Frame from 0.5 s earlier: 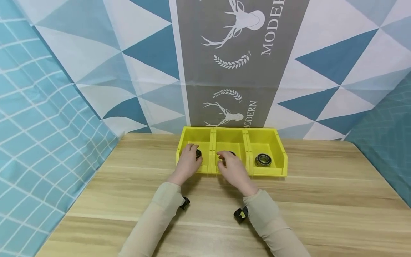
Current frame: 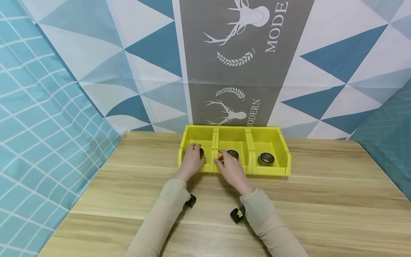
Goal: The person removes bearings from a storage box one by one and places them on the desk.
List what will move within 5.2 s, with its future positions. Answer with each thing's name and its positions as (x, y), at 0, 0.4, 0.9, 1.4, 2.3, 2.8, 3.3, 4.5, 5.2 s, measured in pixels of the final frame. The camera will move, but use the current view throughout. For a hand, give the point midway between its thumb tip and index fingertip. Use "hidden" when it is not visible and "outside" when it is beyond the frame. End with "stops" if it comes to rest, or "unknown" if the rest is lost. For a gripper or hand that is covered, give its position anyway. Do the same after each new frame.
black and silver ring bearing: (198, 152) (199, 152) (199, 153) (199, 152) (201, 153) (200, 154) (200, 154) (199, 161) (200, 168)
left hand: (199, 151) (197, 151) (198, 151) (198, 152) (200, 154) (201, 154) (200, 155) (199, 162) (200, 168)

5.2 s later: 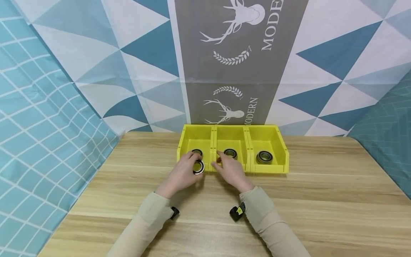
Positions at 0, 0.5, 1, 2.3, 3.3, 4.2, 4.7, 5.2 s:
black and silver ring bearing: (198, 167) (199, 171) (199, 175) (197, 181) (198, 183) stops
left hand: (198, 168) (199, 172) (200, 177) (198, 185) (198, 188) (198, 188) (198, 168) (197, 156)

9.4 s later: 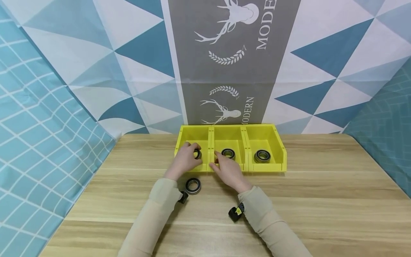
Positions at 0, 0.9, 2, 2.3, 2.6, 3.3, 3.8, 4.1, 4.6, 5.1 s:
black and silver ring bearing: (196, 154) (193, 154) (196, 167) (196, 169) (196, 172) (201, 180) (204, 187) (205, 191) (205, 195) (205, 199)
left hand: (197, 156) (194, 155) (196, 169) (196, 171) (198, 175) (201, 183) (201, 192) (202, 197) (202, 201) (201, 206)

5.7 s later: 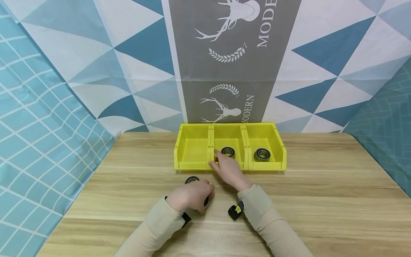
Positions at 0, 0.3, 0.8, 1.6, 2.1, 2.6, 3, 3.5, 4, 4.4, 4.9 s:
left hand: (203, 206) (202, 207) (204, 206) (207, 201) (200, 166) stops
right hand: (208, 156) (208, 156) (208, 156) (208, 156) (215, 151) (218, 152) (220, 150) stops

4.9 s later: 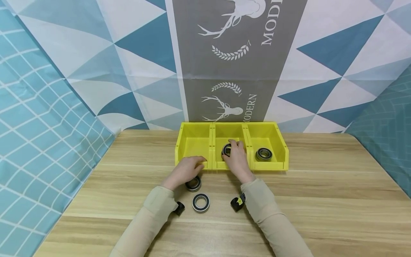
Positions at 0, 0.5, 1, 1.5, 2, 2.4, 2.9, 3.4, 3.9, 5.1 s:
black and silver ring bearing: (229, 150) (227, 150) (228, 152) (229, 155) (226, 161) (221, 168) (218, 176) (216, 183) stops
right hand: (223, 148) (220, 149) (220, 151) (221, 157) (216, 164) (212, 171) (210, 181) (209, 189) stops

